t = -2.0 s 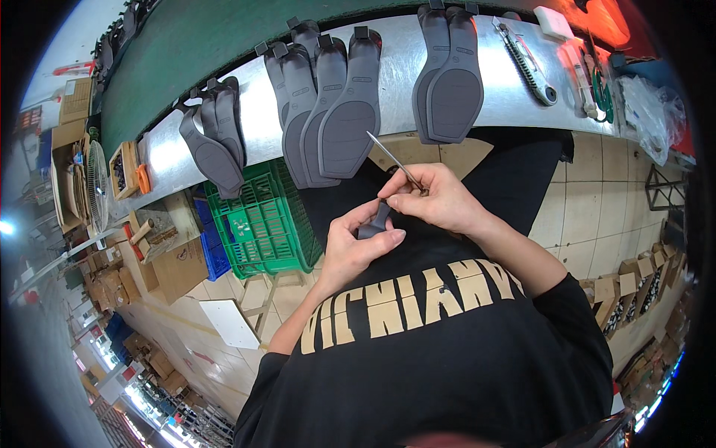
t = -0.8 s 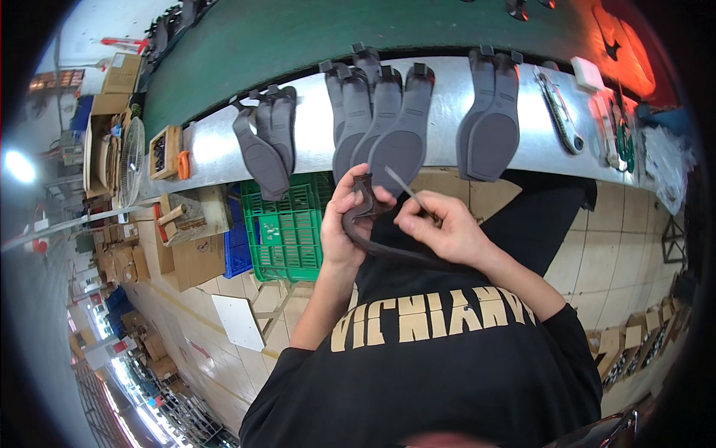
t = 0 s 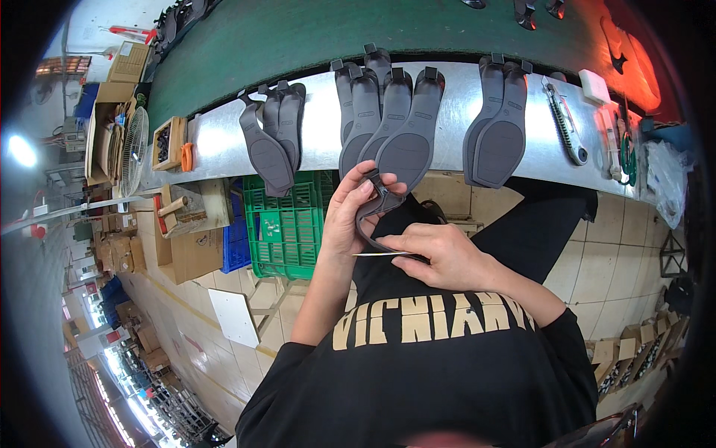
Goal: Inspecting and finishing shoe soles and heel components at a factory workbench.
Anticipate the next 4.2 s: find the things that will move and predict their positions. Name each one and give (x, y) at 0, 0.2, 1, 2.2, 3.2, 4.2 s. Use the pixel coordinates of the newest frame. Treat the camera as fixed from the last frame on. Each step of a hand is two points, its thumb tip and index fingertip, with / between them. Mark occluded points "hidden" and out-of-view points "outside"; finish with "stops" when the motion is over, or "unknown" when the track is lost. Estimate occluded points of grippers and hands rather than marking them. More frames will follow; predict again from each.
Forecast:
dark high-heeled shoe sole: (369, 218) (370, 214) (317, 163) (274, 119) (255, 121) (255, 121)
dark high-heeled shoe sole: (472, 3) (472, 3) (472, 3) (472, 3) outside (449, 202)
thin metal tool with wooden handle: (403, 254) (404, 254) (417, 192) (562, 102) (593, 139) (593, 139)
left hand: (365, 185)/(370, 163) (360, 183)/(365, 165) (325, 178)/(328, 166) (285, 150)/(250, 132) (315, 108)/(306, 105) (468, 218)/(445, 116)
right hand: (401, 264)/(384, 244) (402, 262)/(384, 243) (420, 202)/(408, 169) (563, 110)/(563, 93) outside (455, 161)/(452, 139)

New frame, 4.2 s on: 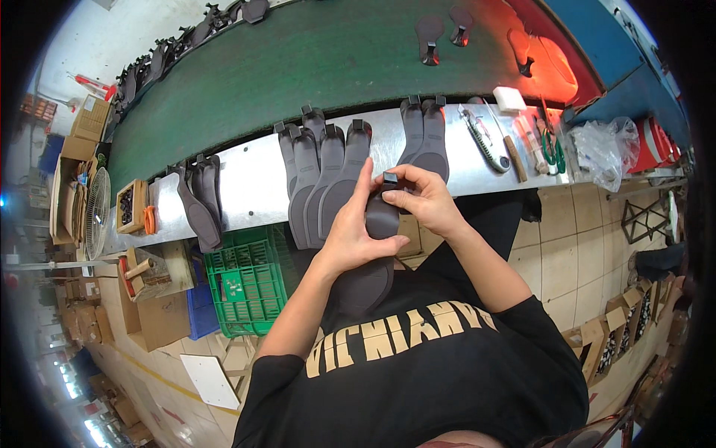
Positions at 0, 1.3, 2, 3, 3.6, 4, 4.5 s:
dark high-heeled shoe sole: (378, 227) (386, 213) (362, 261) (378, 288) (382, 296) (386, 291) (389, 280)
thin metal tool with wooden handle: (510, 147) (510, 147) (514, 118) (400, 280) (405, 288) (407, 285) (406, 280)
left hand: (403, 242)/(370, 161) (400, 231)/(383, 190) (388, 270)/(375, 242) (399, 308)/(391, 288) (399, 319)/(390, 301) (405, 310)/(395, 282) (402, 299)/(390, 251)
right hand: (385, 197)/(380, 179) (388, 204)/(381, 176) (509, 130)/(505, 120) (404, 283)/(384, 259) (407, 290)/(388, 269) (408, 289)/(390, 261) (409, 285)/(391, 250)

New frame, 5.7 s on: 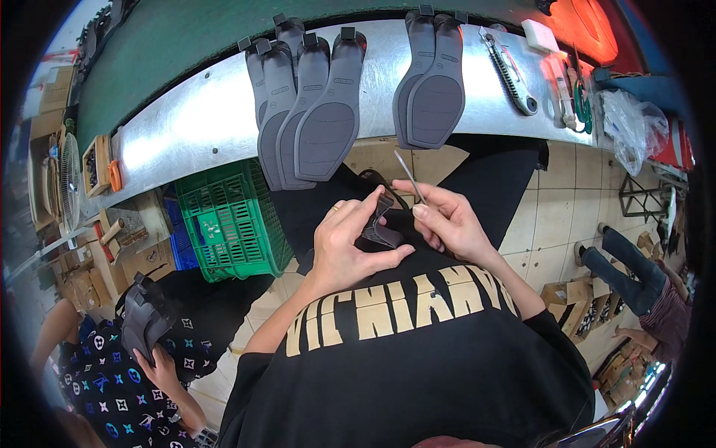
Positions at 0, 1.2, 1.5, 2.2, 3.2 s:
thin metal tool with wooden handle: (421, 196) (400, 193) (400, 192) (398, 196) (394, 188)
right hand: (415, 211)/(394, 191) (386, 206)/(376, 191) (387, 206)/(374, 193) (382, 205)/(367, 190) (375, 207)/(369, 195)

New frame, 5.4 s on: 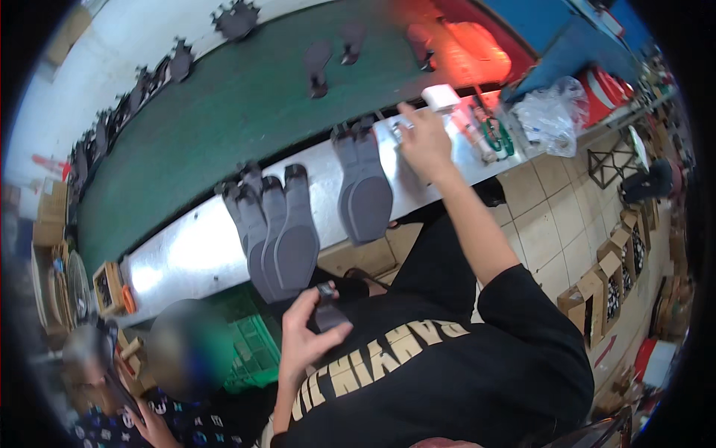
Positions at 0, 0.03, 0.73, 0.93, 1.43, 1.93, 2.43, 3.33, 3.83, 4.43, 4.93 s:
dark high-heeled shoe sole: (328, 312) (323, 311) (337, 313) (339, 312) (344, 316) (345, 318) (344, 325) (347, 325) (345, 318) (348, 313) (345, 322)
silver and black utility knife: hidden hidden (451, 164) (396, 266) (374, 301) (374, 301) (373, 309) (378, 307) (378, 300) (381, 299) (372, 313)
left hand: (351, 331)/(333, 295) (348, 327)/(329, 291) (358, 321)/(351, 301) (358, 318)/(351, 308) (366, 322)/(350, 316) (368, 323)/(349, 318) (365, 333)/(349, 324) (367, 334)/(356, 324) (362, 327)/(357, 320) (363, 321)/(362, 317) (356, 326)/(358, 323)
right hand: (397, 133)/(398, 115) (403, 133)/(404, 116) (453, 135)/(440, 124) (393, 260)/(370, 235) (371, 311)/(349, 291) (369, 310)/(351, 292) (367, 316)/(349, 301) (373, 314)/(352, 300) (374, 309)/(353, 296) (378, 306)/(357, 292) (378, 314)/(349, 303)

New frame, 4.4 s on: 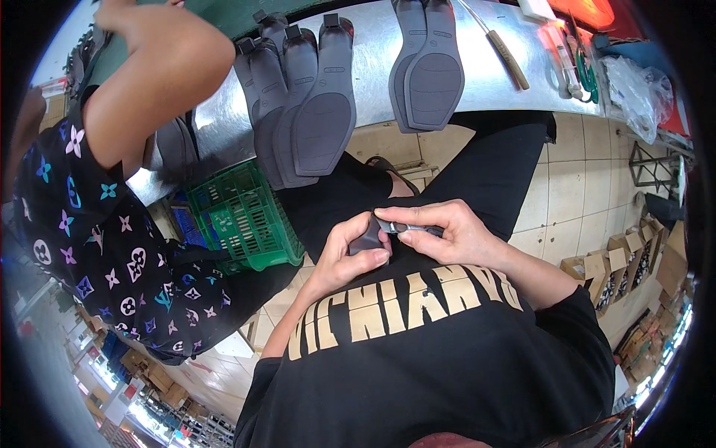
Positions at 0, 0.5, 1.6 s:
dark high-heeled shoe sole: (366, 237) (360, 250) (366, 213)
silver and black utility knife: (412, 228) (397, 245) (409, 205)
left hand: (384, 254)/(382, 244) (374, 259)/(375, 252) (381, 224)/(378, 222)
right hand: (406, 237)/(382, 212) (402, 245)/(370, 228) (403, 217)/(378, 188)

